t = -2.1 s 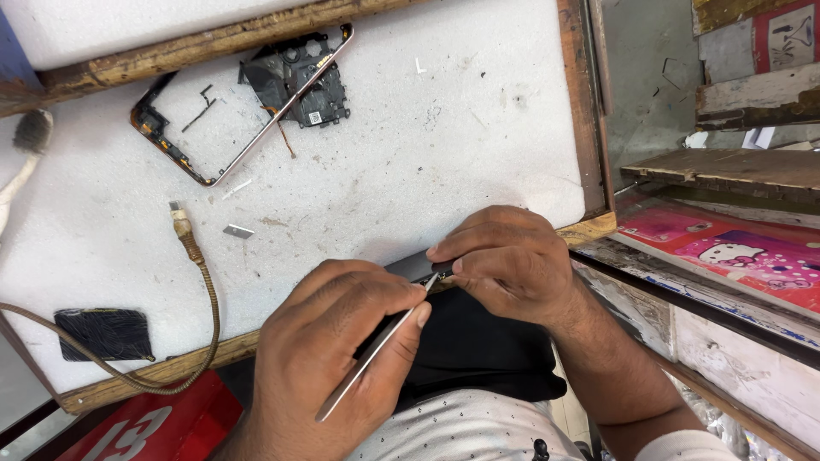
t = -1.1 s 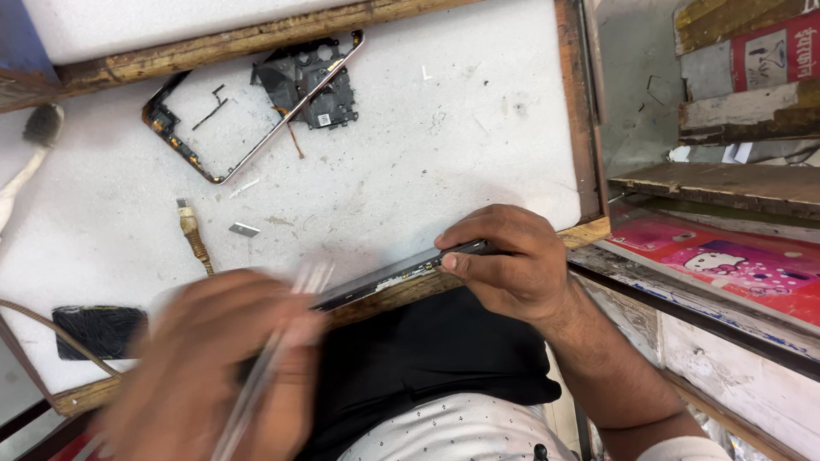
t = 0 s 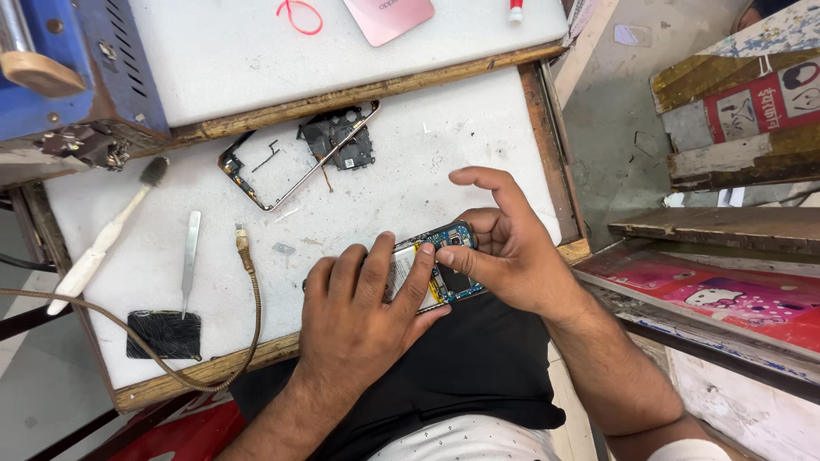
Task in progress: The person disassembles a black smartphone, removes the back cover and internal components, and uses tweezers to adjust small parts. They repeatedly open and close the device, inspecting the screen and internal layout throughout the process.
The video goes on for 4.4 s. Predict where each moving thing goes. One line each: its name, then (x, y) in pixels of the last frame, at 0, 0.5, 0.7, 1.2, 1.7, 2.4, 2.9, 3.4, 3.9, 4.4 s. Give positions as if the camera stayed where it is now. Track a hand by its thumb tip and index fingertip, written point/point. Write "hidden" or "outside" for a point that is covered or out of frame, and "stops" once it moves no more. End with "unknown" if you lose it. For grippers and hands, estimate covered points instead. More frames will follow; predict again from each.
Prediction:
black smartphone: (397, 273) (336, 224) (333, 224) (327, 222) (338, 218) (350, 230) (355, 229) stops
left hand: (444, 317)/(426, 249) (260, 217)/(372, 167) (253, 211)/(367, 166) (256, 209)/(349, 167) (266, 205)/(364, 168) (276, 205)/(375, 178) (285, 207)/(394, 196) (291, 207)/(400, 199) (294, 206)/(400, 198) (296, 202)/(403, 196)
right hand: (443, 252)/(454, 178) (475, 176)/(450, 164) (447, 203)/(430, 202) (449, 203)/(436, 204) (448, 196)/(435, 194) outside outside outside outside outside

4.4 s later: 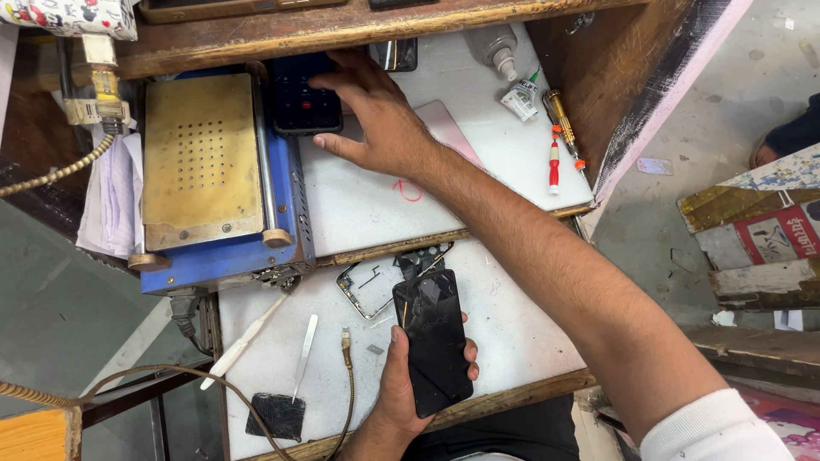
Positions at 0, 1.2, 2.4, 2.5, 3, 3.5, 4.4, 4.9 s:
black smartphone: (433, 342) (434, 343) (427, 357) (425, 355) (421, 359) (413, 377) (433, 378) (437, 374)
left hand: (393, 323)/(462, 319) (395, 325)/(462, 321) (383, 346)/(462, 320) (380, 350)/(453, 320) (371, 348)/(463, 324) (364, 364)/(454, 343) (383, 361)/(478, 347) (389, 358)/(476, 344)
right hand: (320, 142)/(315, 83) (316, 141)/(311, 88) (474, 357)/(460, 335) (468, 378)/(469, 323) (468, 401)/(453, 336) (462, 372)/(448, 373) (473, 366)/(464, 373) (476, 360)/(470, 368)

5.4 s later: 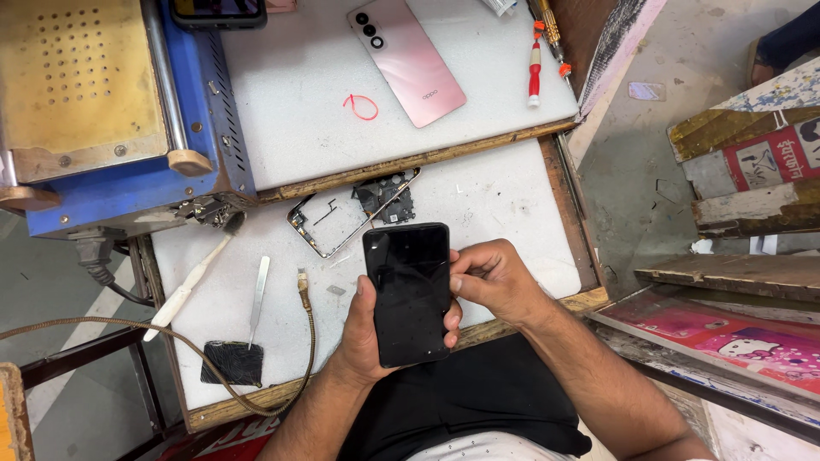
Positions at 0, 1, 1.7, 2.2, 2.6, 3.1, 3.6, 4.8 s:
black smartphone: (410, 295) (411, 291) (413, 294) (385, 314) (391, 310) (391, 309) (399, 302) (392, 302)
left hand: (358, 276)/(453, 262) (359, 272)/(455, 260) (359, 271)/(458, 265) (331, 286)/(441, 291) (334, 286)/(444, 286) (339, 287)/(448, 284) (343, 280)/(448, 267) (340, 281)/(446, 286)
right hand: (450, 280)/(445, 289) (454, 277)/(444, 285) (455, 282)/(449, 293) (439, 322)/(427, 321) (444, 312)/(434, 317) (445, 307)/(432, 312) (447, 288)/(436, 297) (446, 307)/(436, 312)

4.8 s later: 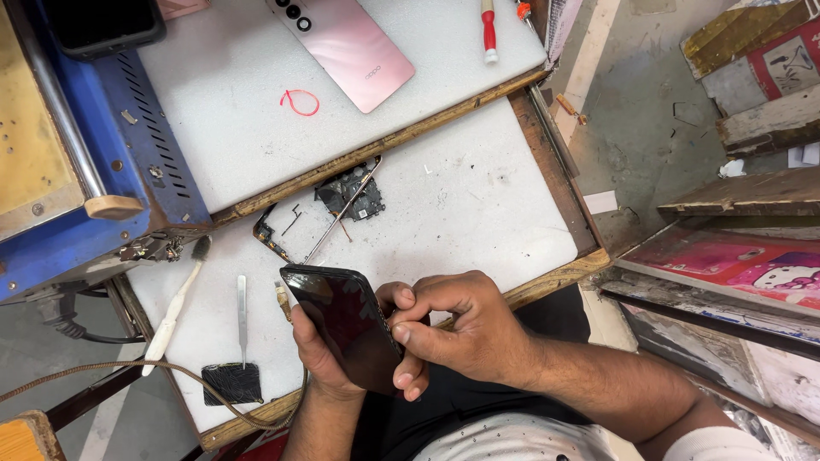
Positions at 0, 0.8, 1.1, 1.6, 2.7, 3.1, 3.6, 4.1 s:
left hand: (287, 314)/(403, 302) (282, 320)/(405, 292) stops
right hand: (404, 327)/(397, 330) (408, 313)/(397, 321) (410, 308)/(406, 318) (410, 299)/(407, 314) (412, 297)/(412, 312) stops

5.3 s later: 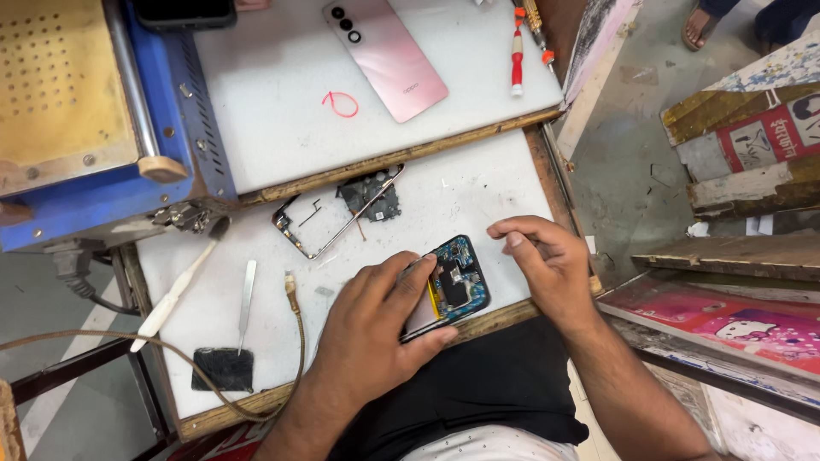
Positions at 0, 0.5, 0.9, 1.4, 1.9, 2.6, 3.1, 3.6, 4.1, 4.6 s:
pink phone midframe: (336, 210) (336, 210) (336, 210) (336, 210) (333, 209) (343, 221) (372, 240) (360, 249) (407, 293) (408, 296)
left hand: (455, 340)/(426, 262) (448, 320)/(437, 262) (448, 324)/(436, 263) (402, 306)/(383, 267) (329, 257)/(315, 244) (322, 272)/(310, 265) (304, 273)/(296, 261) (290, 257)/(294, 246) (341, 281)/(346, 276) (345, 290)/(345, 285)
right hand: (510, 237)/(497, 227) (485, 278)/(476, 258) (466, 301)/(458, 268) (461, 297)/(456, 268) (462, 291)/(453, 269) (461, 291)/(453, 271) (465, 294)/(456, 271) (464, 294)/(455, 266) (456, 327)/(451, 274) (483, 295)/(476, 256)

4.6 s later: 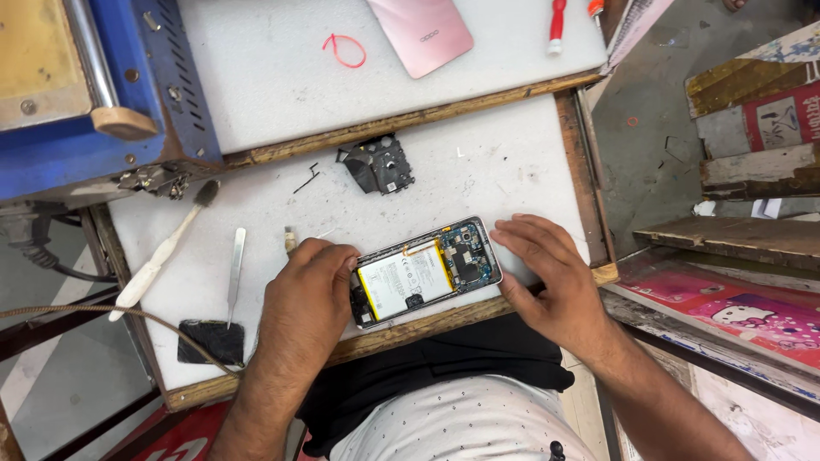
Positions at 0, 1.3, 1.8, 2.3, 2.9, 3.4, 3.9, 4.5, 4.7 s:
pink phone midframe: (418, 270) (288, 246) (269, 252) (269, 252) (269, 252) (269, 252) (269, 252) (285, 250) (285, 245)
black motherboard cover: (377, 166) (377, 166) (386, 154) (397, 166) (466, 249) (459, 251) stops
left hand: (352, 262)/(351, 257) (299, 290)/(272, 223) (412, 200)/(410, 132) (418, 202)/(419, 128) (486, 284)/(472, 234) (471, 292)/(450, 227) (444, 274)/(453, 253) (305, 300)/(285, 242) (299, 290)/(275, 236)
right hand: (500, 277)/(497, 235) (520, 263)/(506, 230) (494, 278)/(481, 257) (489, 279)/(481, 258) (530, 260)/(518, 233) (498, 269)/(494, 242) (480, 284)/(485, 243) (446, 290)/(449, 242) (442, 285)/(458, 261)

